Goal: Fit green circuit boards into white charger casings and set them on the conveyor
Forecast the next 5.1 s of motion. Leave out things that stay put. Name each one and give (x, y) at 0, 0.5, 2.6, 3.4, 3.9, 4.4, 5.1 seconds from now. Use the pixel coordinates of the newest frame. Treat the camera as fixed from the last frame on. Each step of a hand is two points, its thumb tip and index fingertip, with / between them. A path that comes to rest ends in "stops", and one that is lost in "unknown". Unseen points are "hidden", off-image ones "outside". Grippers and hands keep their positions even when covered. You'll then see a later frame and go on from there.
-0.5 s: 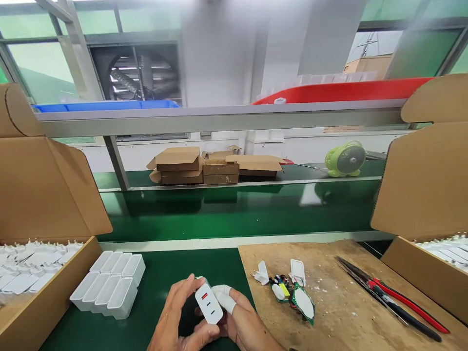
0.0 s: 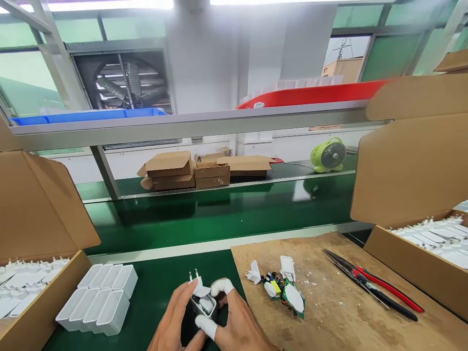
white charger with plug cap: (203, 300) (203, 300) (226, 258) stops
white charger casing: (113, 312) (113, 312) (149, 313) (195, 307) (195, 306) (196, 307) (182, 297)
green circuit board with plug cap: (293, 297) (293, 297) (293, 297) (293, 297) (294, 307) (274, 294) (214, 319)
left hand: (197, 321)/(196, 283) (194, 322)/(201, 297) (152, 320)/(150, 319) (195, 320)/(193, 312) (198, 318)/(198, 313) (198, 316)/(201, 304) (183, 310)/(187, 270)
right hand: (207, 325)/(210, 300) (206, 315)/(211, 303) outside outside (286, 315)/(284, 289) (260, 300)/(257, 273) (230, 334)/(215, 292)

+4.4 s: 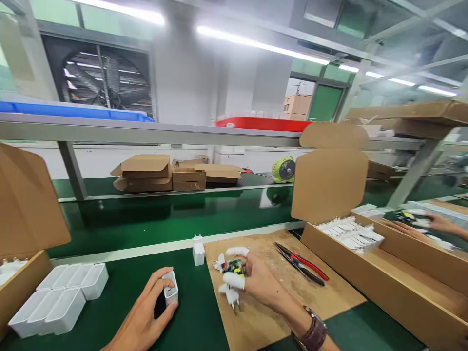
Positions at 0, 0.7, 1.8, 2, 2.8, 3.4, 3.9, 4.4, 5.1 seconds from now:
white charger casing: (170, 290) (158, 282) (167, 282) (167, 282) (168, 284) (167, 283) (175, 285) (172, 284) (173, 281)
green circuit board with plug cap: (234, 270) (185, 301) (181, 282) (182, 282) (182, 282) (181, 282) (177, 286) hidden hidden
left hand: (171, 299)/(174, 289) (158, 296)/(162, 260) (164, 295)/(166, 258) (167, 294)/(167, 259) (166, 294)/(169, 260) (167, 294)/(169, 260) (172, 309)/(174, 263) (170, 289)/(167, 256) (169, 269)/(159, 280)
right hand: (223, 272)/(223, 257) (198, 309)/(187, 278) (199, 289)/(187, 270) (199, 289)/(187, 270) (203, 293)/(187, 270) (200, 290)/(187, 268) (185, 306)/(185, 270) (182, 287)/(170, 277) (198, 297)/(177, 287)

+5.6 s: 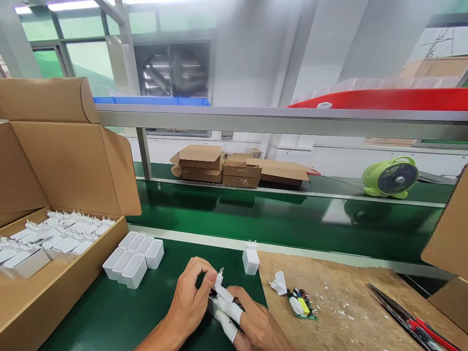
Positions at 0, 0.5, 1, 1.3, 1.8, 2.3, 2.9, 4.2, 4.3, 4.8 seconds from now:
white charger casing: (218, 302) (225, 296) (228, 286) (228, 295) (224, 295) (226, 292) (227, 298) (218, 269) (224, 263) (244, 259)
left hand: (212, 267)/(212, 282) (216, 287)/(225, 278) (200, 278)/(212, 263) (222, 305)/(232, 279) (221, 310)/(222, 278) (222, 321)/(220, 270) (224, 311)/(217, 269) (220, 277)/(226, 263) (226, 271)/(232, 258) (208, 261)/(211, 240)
right hand: (238, 317)/(219, 307) (242, 315)/(224, 308) (246, 305)/(227, 289) (247, 316)/(227, 302) (244, 313)/(227, 296) (234, 300)/(227, 292) (239, 290)/(222, 291) (260, 291)/(261, 265) (266, 292)/(262, 262) (264, 298)/(248, 276)

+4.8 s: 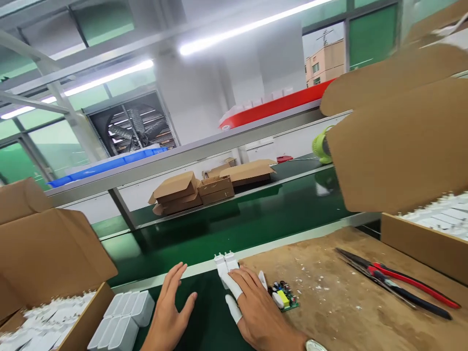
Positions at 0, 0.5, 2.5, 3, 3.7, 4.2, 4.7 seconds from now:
white charger casing: (143, 307) (159, 312) (199, 292) (199, 301) (199, 315) stops
green circuit board with plug cap: (283, 297) (283, 297) hidden hidden (214, 311) stops
left hand: (188, 289)/(186, 266) (162, 314)/(159, 317) (199, 323)/(203, 307) unknown
right hand: (241, 302)/(224, 287) outside/(208, 343) unknown

